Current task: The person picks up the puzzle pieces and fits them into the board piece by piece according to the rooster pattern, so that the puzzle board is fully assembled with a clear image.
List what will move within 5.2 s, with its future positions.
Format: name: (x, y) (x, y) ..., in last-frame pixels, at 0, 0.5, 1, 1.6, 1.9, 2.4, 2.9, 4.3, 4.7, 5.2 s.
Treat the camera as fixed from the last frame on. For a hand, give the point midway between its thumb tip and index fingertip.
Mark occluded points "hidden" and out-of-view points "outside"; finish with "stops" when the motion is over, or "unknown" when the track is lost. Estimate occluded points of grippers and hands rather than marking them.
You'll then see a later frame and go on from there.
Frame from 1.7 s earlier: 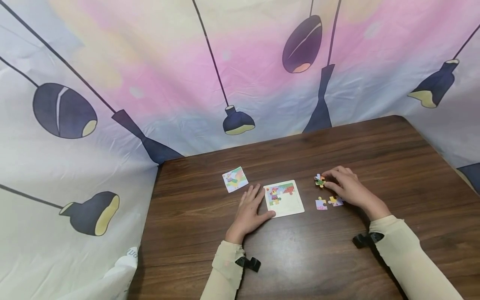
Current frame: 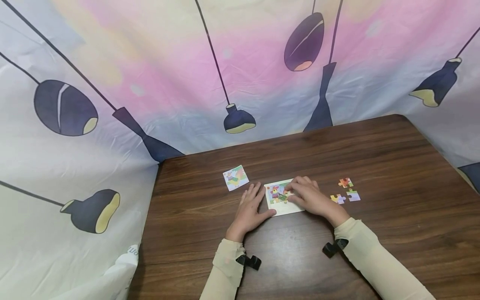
red-orange puzzle piece: (346, 182) (346, 182) (346, 182) (346, 182) (346, 182) (345, 183) (345, 183) (320, 185) (307, 187) (294, 193)
right hand: (281, 195) (279, 197) (290, 187) (343, 175) (347, 180) (345, 181) (343, 182) (318, 185) (306, 188) (293, 193)

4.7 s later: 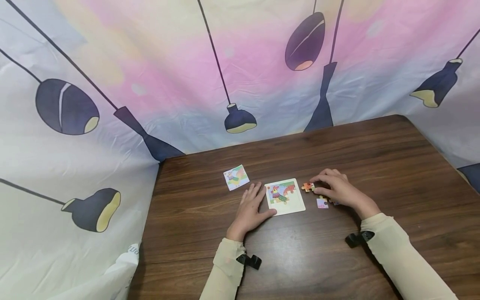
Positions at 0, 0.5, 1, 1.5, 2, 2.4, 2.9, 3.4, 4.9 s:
red-orange puzzle piece: (307, 187) (295, 192) stops
lavender and pink corner puzzle piece: (323, 203) (323, 203) (323, 203) (323, 203) (323, 203) (323, 203) (322, 203) (321, 203) (283, 204)
right hand: (307, 188) (293, 193) (289, 195) (287, 198) (296, 192) (317, 193) (319, 202) (319, 205) (279, 206)

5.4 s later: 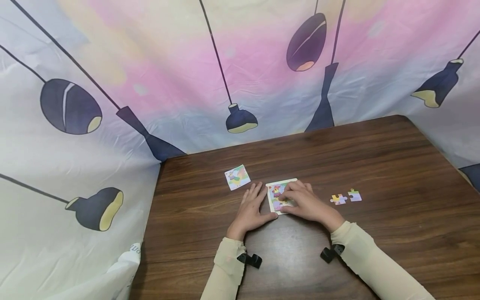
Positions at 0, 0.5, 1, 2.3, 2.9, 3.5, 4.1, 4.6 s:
yellow and lavender puzzle piece: (339, 199) (339, 199) (339, 199) (336, 198) (317, 200) (293, 203) (288, 204) (287, 205)
right hand: (274, 207) (273, 207) (275, 206) (333, 199) (315, 202) (288, 205) (284, 206) (283, 206)

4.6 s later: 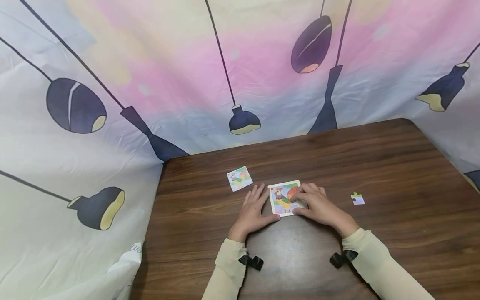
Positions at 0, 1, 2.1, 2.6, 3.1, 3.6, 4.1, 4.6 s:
lavender and green corner puzzle piece: (358, 199) hidden (358, 199) (357, 199) (349, 197) (321, 198) (300, 204) (300, 204)
right hand: (286, 208) (319, 199) (357, 201) (356, 201) (346, 200) (318, 200) (298, 205) (296, 205)

